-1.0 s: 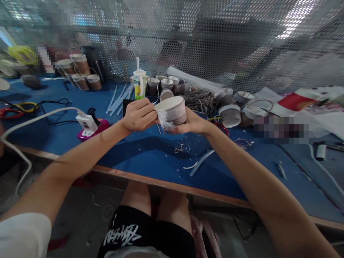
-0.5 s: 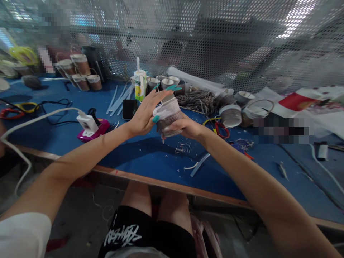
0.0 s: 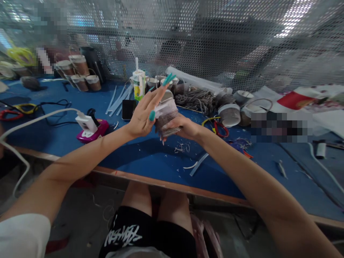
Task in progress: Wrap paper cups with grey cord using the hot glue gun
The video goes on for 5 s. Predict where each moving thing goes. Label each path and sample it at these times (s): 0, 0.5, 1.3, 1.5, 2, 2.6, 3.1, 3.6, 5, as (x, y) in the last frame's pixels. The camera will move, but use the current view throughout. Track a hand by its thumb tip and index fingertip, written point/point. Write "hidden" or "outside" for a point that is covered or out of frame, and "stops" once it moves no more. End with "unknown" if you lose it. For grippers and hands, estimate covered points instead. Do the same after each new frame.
paper cup wrapped with grey cord and white lace: (167, 118) (167, 119) (170, 120) (171, 119) (173, 122) (177, 118) (176, 117) (174, 121) (168, 129)
left hand: (159, 122)/(174, 88) (167, 117)/(186, 95) (172, 123)/(184, 98) (170, 123)/(177, 92) (172, 120)/(184, 110) (171, 122)/(173, 117) (171, 122)/(166, 117) (173, 115)/(167, 117) (177, 129)/(178, 119)
right hand: (170, 130)/(163, 131) (168, 130)/(165, 130) (173, 134)/(169, 130) (173, 131)/(170, 128) (177, 118)/(172, 130) (184, 112)/(177, 129) (182, 113)/(176, 128) (178, 119)/(175, 131) (177, 140)/(173, 139)

